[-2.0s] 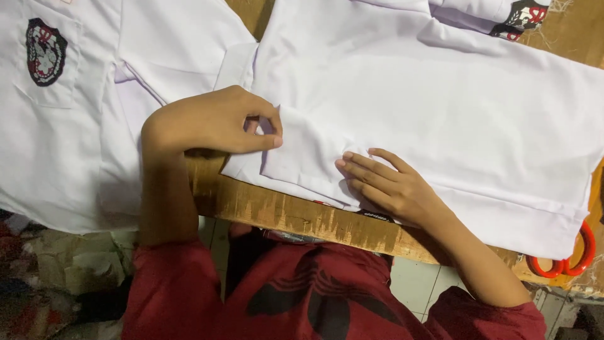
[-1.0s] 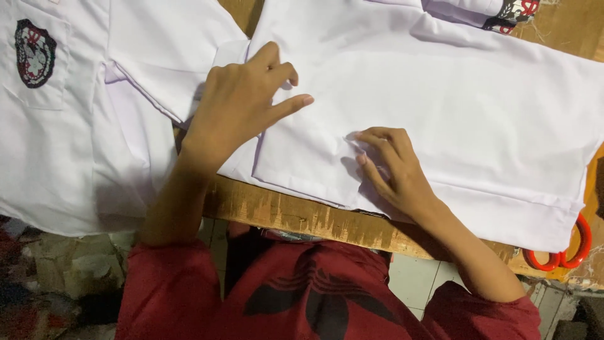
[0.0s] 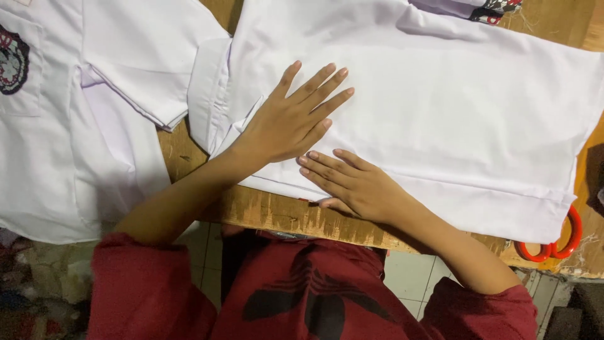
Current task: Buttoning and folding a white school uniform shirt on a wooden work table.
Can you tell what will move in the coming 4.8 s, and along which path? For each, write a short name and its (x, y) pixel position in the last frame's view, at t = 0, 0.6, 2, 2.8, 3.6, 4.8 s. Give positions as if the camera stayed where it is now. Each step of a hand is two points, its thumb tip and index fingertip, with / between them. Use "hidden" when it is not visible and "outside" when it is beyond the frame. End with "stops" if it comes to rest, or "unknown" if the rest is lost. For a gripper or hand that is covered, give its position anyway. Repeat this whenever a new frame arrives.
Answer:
white school uniform shirt: (396, 121) (395, 117) (402, 112) (410, 147) (400, 151) (395, 143)
left hand: (332, 121)/(353, 89) (329, 124)/(350, 92) outside (230, 88)/(251, 93) (436, 122)/(465, 72) outside/(601, 134)
right hand: (320, 207)/(303, 171) (426, 212)/(424, 172) outside outside/(589, 154) (407, 123)/(417, 82) outside

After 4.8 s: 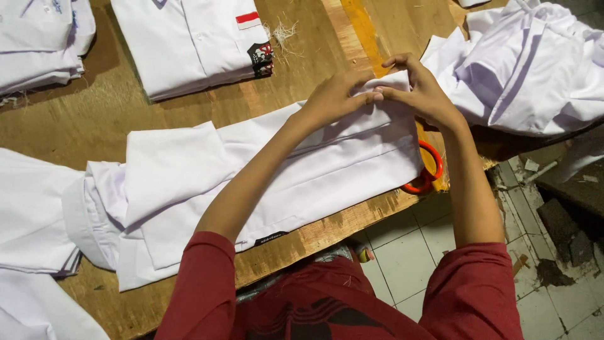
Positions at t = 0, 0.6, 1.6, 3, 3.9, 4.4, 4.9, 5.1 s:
white school uniform shirt: (260, 175) (259, 178) (260, 181) (256, 182) (251, 181) (247, 179) (245, 179) (256, 176)
left hand: (381, 95)/(367, 96) (373, 83)/(374, 67) (145, 165)/(123, 160) (80, 207)/(80, 188) (110, 158)/(111, 146) (89, 164)/(96, 150) (108, 150)/(107, 154) (157, 177)/(136, 193)
right hand: (381, 89)/(385, 66) (392, 101)/(400, 103) (221, 157)/(228, 147) (212, 158)/(207, 123) (169, 191)/(138, 182) (175, 208)/(137, 196) (165, 217)/(139, 193) (215, 151)/(226, 144)

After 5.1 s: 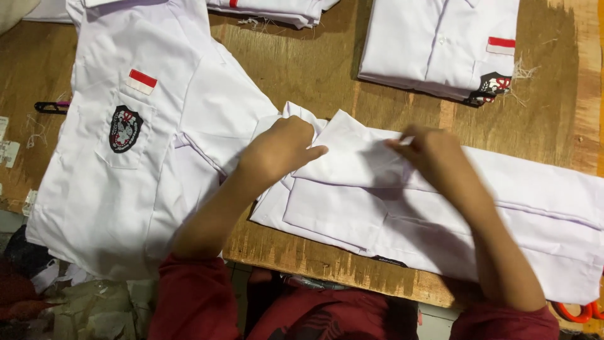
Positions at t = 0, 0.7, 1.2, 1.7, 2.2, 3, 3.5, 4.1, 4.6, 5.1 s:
white school uniform shirt: (415, 200) (421, 203) (420, 200) (416, 202) (414, 201) (418, 204) (414, 202) (414, 184) (426, 182) (430, 180)
left hand: (327, 148)/(302, 151) (303, 180)/(288, 185) (347, 177)/(346, 139) (345, 172)/(345, 137) (308, 109)/(287, 96) (349, 138)/(344, 128) (356, 135)/(343, 119) (354, 115)/(325, 111) (385, 187)/(397, 151) (455, 189)/(471, 173)
right hand: (387, 154)/(400, 153) (386, 160)/(394, 162) (349, 170)/(354, 139) (385, 168)/(386, 137) (386, 169)/(387, 139) (423, 142)/(441, 135) (463, 135)/(477, 143) (507, 114)/(515, 132) (458, 209)/(463, 180) outside

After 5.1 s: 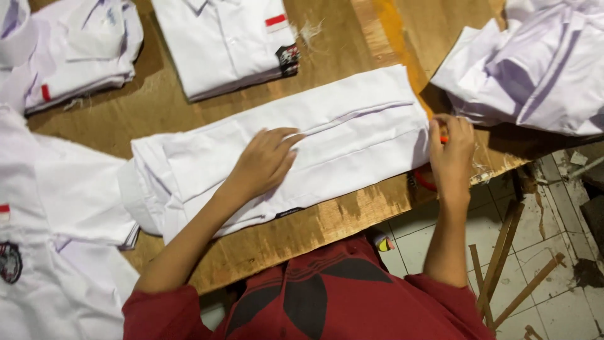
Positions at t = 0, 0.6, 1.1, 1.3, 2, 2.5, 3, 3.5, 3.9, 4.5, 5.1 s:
white school uniform shirt: (283, 154) (278, 156) (281, 155) (282, 150) (260, 160) (256, 161) (255, 158) (257, 158) (258, 158) (258, 162) (264, 164)
left hand: (296, 153)/(302, 134) (386, 87)/(386, 72) (361, 89)/(387, 70) (368, 84)/(363, 81) (334, 76)/(343, 89) (331, 102)/(347, 80) (336, 92)/(353, 65) (342, 89)/(354, 76) (343, 93)/(352, 76) (344, 84)/(352, 80) (368, 104)/(374, 87)
right hand: (431, 126)/(433, 123) (415, 157)/(436, 148) (400, 159)/(411, 150) (389, 171)/(393, 149) (364, 175)/(366, 151) (367, 180)/(348, 152) (368, 181)/(348, 155) (367, 175)/(348, 154) (364, 166)/(350, 156) (374, 185)/(350, 165) (330, 147)/(345, 127)

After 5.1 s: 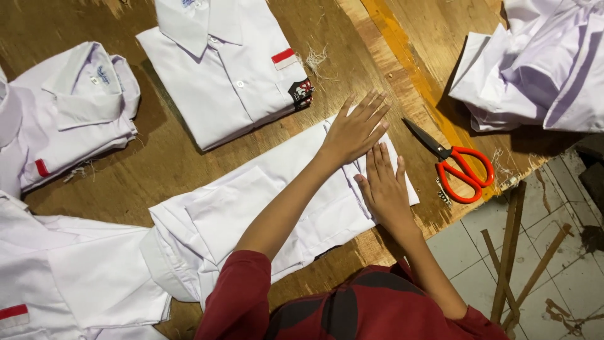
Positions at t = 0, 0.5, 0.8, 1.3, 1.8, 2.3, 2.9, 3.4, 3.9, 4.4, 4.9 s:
left hand: (388, 127)/(389, 107) (386, 126)/(390, 105) (386, 127)/(389, 106) (385, 120)/(387, 104) (351, 116)/(352, 104) (356, 116)/(347, 109) (359, 111)/(351, 105) (361, 109)/(353, 105) (371, 111)/(361, 103) (410, 164)/(381, 151) (404, 201)/(394, 197)
right hand: (355, 176)/(367, 152) (357, 199)/(367, 170) (374, 200)/(373, 175) (371, 185)/(381, 157) (380, 173)/(377, 152) (366, 118)/(370, 101) (363, 108)/(366, 97) (371, 101)/(369, 95) (380, 94)/(375, 90) (360, 118)/(365, 120) (366, 121)/(359, 98)

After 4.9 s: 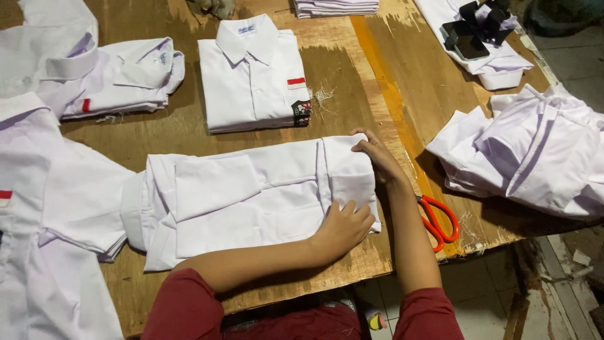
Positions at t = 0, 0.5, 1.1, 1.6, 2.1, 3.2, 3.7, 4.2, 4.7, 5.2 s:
white school uniform shirt: (260, 200) (265, 204) (256, 206) (235, 233) (206, 234) (269, 197) (283, 196) (277, 192) (271, 195) (274, 199)
left hand: (371, 228)/(362, 222) (381, 241)/(364, 223) (345, 225)/(346, 225) (215, 258)/(214, 237) (145, 272)/(139, 258) (208, 185)/(200, 177) (231, 167)/(227, 164) (230, 167)/(214, 159) (216, 169)/(206, 169) (228, 249)/(231, 252)
right hand: (354, 150)/(354, 132) (359, 147)/(357, 138) (356, 151)/(347, 134) (303, 165)/(304, 162) (200, 170)/(204, 163) (295, 146)/(300, 140) (316, 156)/(321, 149) (284, 155)/(274, 147) (228, 172)/(214, 161) (229, 174)/(214, 166)

